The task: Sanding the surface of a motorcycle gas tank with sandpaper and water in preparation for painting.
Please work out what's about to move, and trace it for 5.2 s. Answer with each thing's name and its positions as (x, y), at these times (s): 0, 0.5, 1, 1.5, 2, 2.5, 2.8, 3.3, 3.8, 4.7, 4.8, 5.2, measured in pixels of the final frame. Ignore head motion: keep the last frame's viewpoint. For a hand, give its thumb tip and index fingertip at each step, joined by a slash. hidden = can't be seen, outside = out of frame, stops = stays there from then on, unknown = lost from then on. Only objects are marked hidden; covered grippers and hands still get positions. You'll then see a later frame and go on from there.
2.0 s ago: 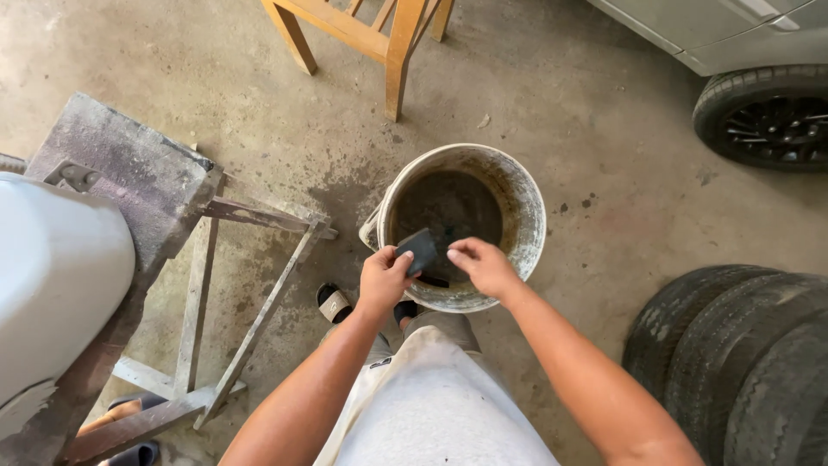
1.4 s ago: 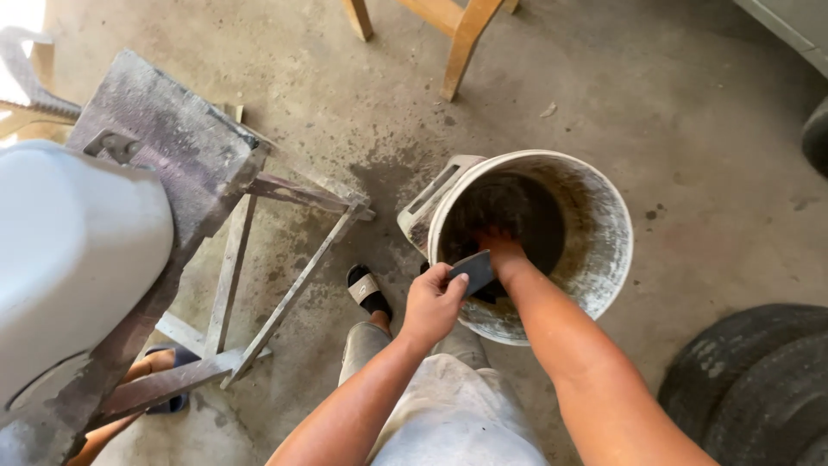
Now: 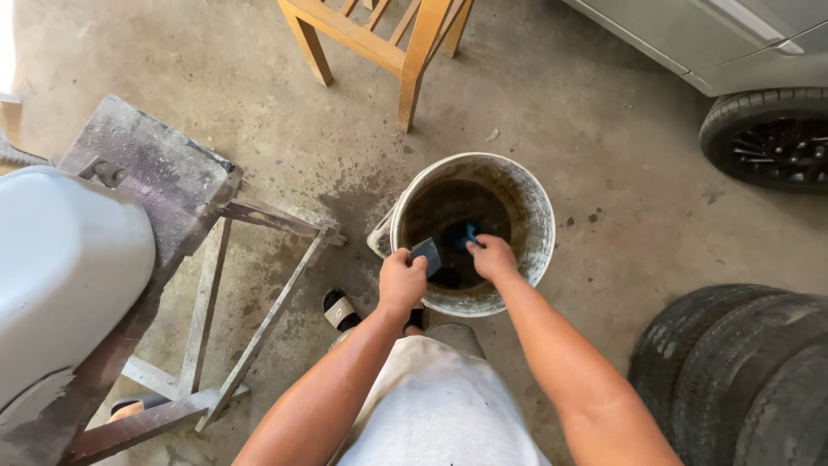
dark folded sandpaper: (426, 256) (443, 236) (469, 252) (436, 259) (431, 265) (425, 280) (425, 283) (436, 246) (482, 241) (431, 255) stops
blue cloth: (467, 236) (514, 241) (483, 252) (498, 243) (484, 238) (481, 232) (458, 250) (512, 243) (498, 217) (499, 228) (491, 240) (480, 265)
left hand: (421, 258)/(417, 267) (442, 245)/(441, 253) (477, 253)/(474, 262) (431, 260)/(430, 266) (423, 273)/(423, 271) (420, 280)/(417, 281) (421, 278)/(418, 280) (432, 248)/(430, 236) (484, 243)/(495, 231) (425, 253)/(433, 243) stops
right hand: (469, 237)/(475, 235) (557, 236)/(548, 243) (498, 209)/(488, 226) (492, 238)/(495, 228) (497, 251)/(494, 224) (494, 247)/(505, 238) (479, 272)/(472, 263) (536, 266)/(537, 255) (493, 201)/(499, 204) (491, 228)/(514, 219) (488, 236)/(507, 223) (489, 264)/(487, 256)

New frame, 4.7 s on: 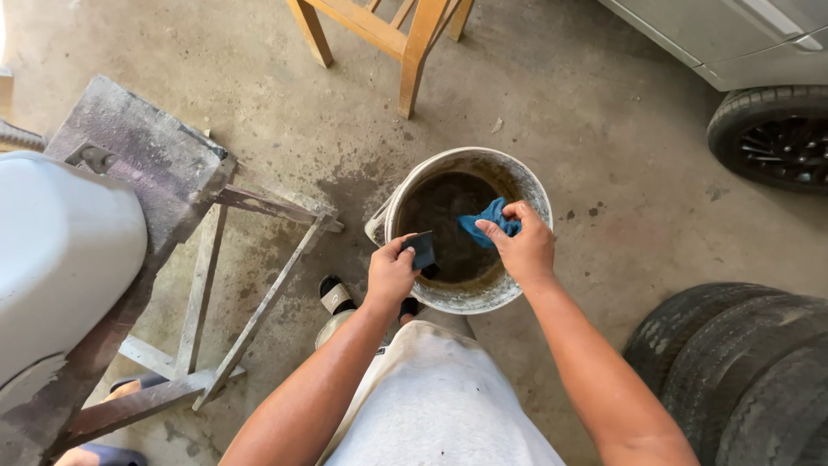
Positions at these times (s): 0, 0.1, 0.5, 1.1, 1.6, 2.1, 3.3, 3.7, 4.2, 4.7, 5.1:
dark folded sandpaper: (419, 250) (419, 251) (418, 250) (439, 247) (458, 245) (462, 244) outside outside outside outside outside
blue cloth: (488, 224) (481, 235) (469, 260) (485, 228) (485, 239) (473, 247) outside outside outside (9, 184) outside
left hand: (412, 248)/(421, 237) (412, 249)/(420, 238) (413, 250)/(418, 237) (480, 235)/(494, 230) (456, 240)/(465, 230) (456, 245)/(468, 234) outside outside outside outside outside
right hand: (480, 223)/(504, 215) (478, 231)/(497, 218) (479, 259)/(477, 250) (492, 215)/(487, 206) (503, 209)/(478, 216) (480, 204)/(471, 222) (4, 267)/outside outside (25, 203)/outside (33, 203)/outside (18, 213)/outside

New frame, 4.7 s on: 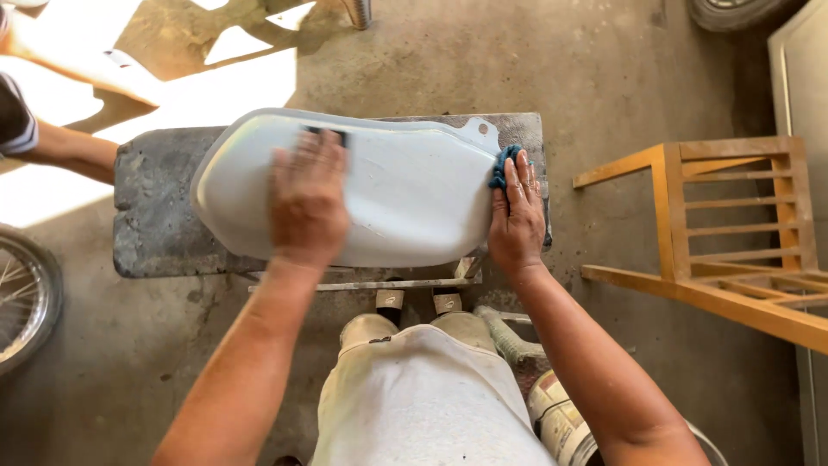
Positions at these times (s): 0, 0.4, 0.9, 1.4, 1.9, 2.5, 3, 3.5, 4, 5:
dark folded sandpaper: (326, 141) (345, 148) (411, 151) (292, 204) (221, 250) (230, 244) (253, 252) (256, 164) (302, 163) (283, 155)
blue cloth: (505, 167) (477, 158) (480, 163) (468, 180) (394, 171) (347, 200) (378, 176) (383, 150) (380, 141) (379, 139)
left hand: (362, 181)/(369, 151) (383, 182)/(388, 152) (427, 181)/(430, 154) (303, 222)/(296, 199) (196, 259)/(198, 238) (206, 254)/(212, 238) (228, 252)/(238, 232) (289, 184)/(292, 162) (287, 183)/(287, 160) (363, 197)/(296, 139)
right hand: (497, 187)/(507, 155) (484, 183)/(482, 152) (485, 186)/(480, 156) (430, 184)/(419, 153) (374, 196)/(350, 174) (332, 223)/(317, 204) (361, 162)/(358, 143) (377, 167)/(370, 134) stops

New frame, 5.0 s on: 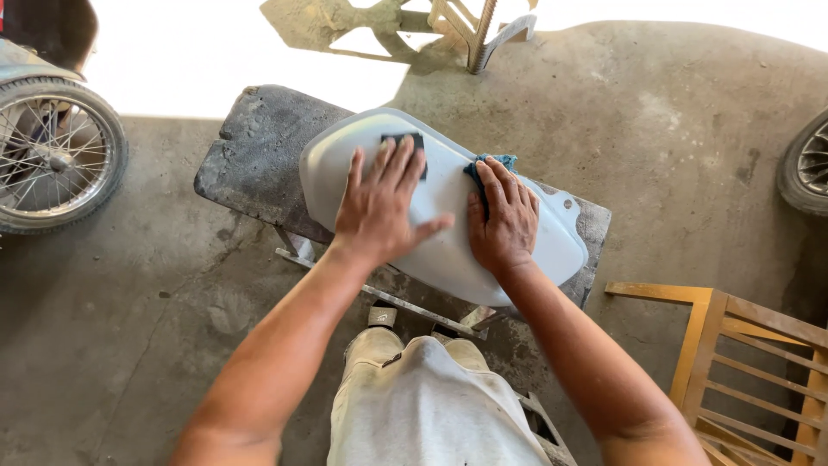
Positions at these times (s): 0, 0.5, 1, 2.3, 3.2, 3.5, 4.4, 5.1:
dark folded sandpaper: (404, 154) (420, 150) (412, 151) (410, 158) (413, 158) (380, 138) (391, 137) (335, 114)
left hand: (454, 219)/(418, 145) (469, 216)/(429, 145) (455, 227)/(417, 157) (447, 236)/(418, 166) (447, 239)/(421, 168) (430, 184)/(391, 123) (396, 149)/(391, 127) (327, 131)/(336, 124)

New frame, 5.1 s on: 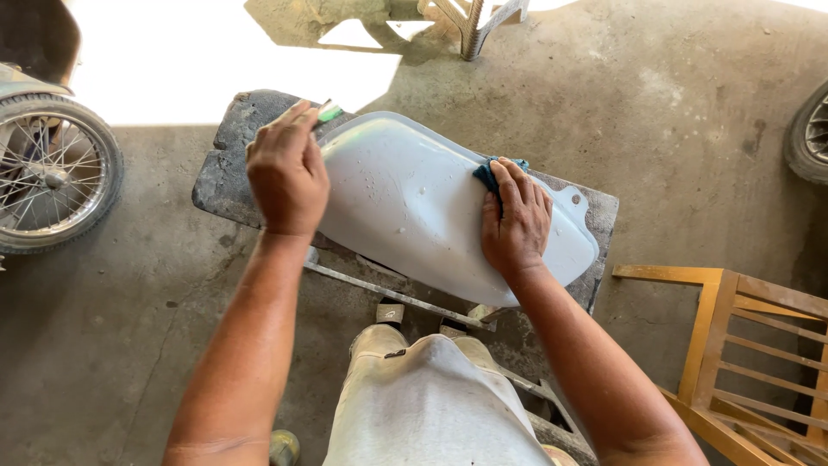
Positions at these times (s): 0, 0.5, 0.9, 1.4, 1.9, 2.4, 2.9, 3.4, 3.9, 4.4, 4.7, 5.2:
dark folded sandpaper: (326, 114) (267, 166) (301, 162) (293, 160) (257, 218) (265, 201) (277, 166) (308, 147) (304, 135) (277, 197) (268, 290) (295, 309)
blue cloth: (495, 172) (558, 207) (601, 250) (598, 249) (578, 228) (575, 180) (570, 146) (590, 178) (569, 224) (349, 233) (438, 237) (398, 238)
gray motorcycle gas tank: (445, 210) (445, 210) (430, 214) (413, 214) (408, 236) (417, 224) (422, 198) (450, 205) (450, 190) (425, 180) stops
left hand: (318, 133)/(328, 125) (264, 168)/(268, 159) (290, 172)/(289, 168) (289, 165)/(293, 159) (264, 221)/(268, 213) (271, 204)/(275, 200) (269, 165)/(274, 165) (303, 146)/(305, 147) (292, 139)/(293, 137) (269, 202)/(267, 197) (261, 293)/(261, 291) (292, 309)/(295, 303)
right hand: (491, 193)/(494, 163) (562, 216)/(566, 196) (610, 255)/(608, 245) (612, 240)/(611, 238) (570, 209)/(568, 221) (577, 169)/(576, 171) (575, 143)/(576, 140) (595, 173)/(594, 177) (544, 255)/(544, 236) (405, 269)/(376, 250) (481, 267)/(441, 256) (442, 261)/(408, 246)

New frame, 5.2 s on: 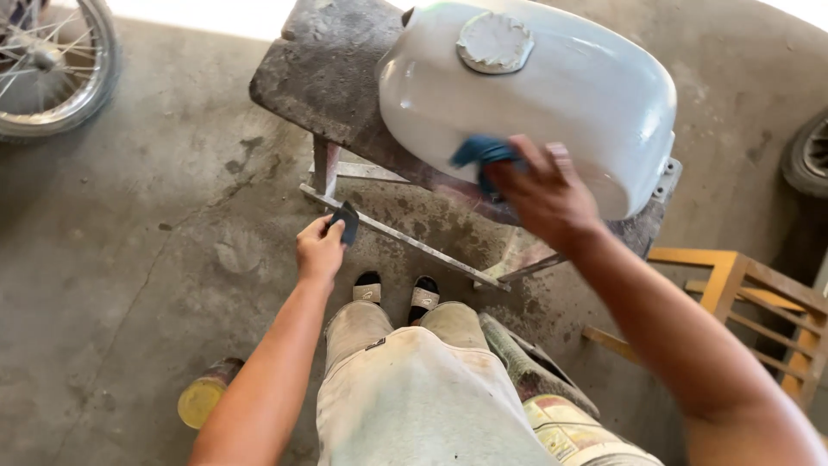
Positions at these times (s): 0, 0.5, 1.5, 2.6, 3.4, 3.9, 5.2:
dark folded sandpaper: (344, 223) (428, 146) (449, 129) (538, 170) (567, 176) (357, 73) (355, 34)
blue cloth: (486, 158) (597, 118) (611, 126) (611, 132) (617, 130) (646, 142) (652, 189)
gray motorcycle gas tank: (528, 106) (528, 106) (528, 106) (528, 106) (528, 106) (523, 103) (498, 126)
left hand: (343, 221)/(345, 218) (440, 151)/(431, 146) (465, 142)/(462, 135) (534, 175)/(531, 173) (549, 181)/(550, 177) (358, 74)/(352, 69) (352, 31)/(353, 34)
right hand: (529, 190)/(495, 168) (609, 112)/(614, 80) (628, 119)/(631, 100) (627, 120)/(635, 75) (633, 120)/(643, 72) (684, 132)/(682, 117) (661, 193)/(657, 193)

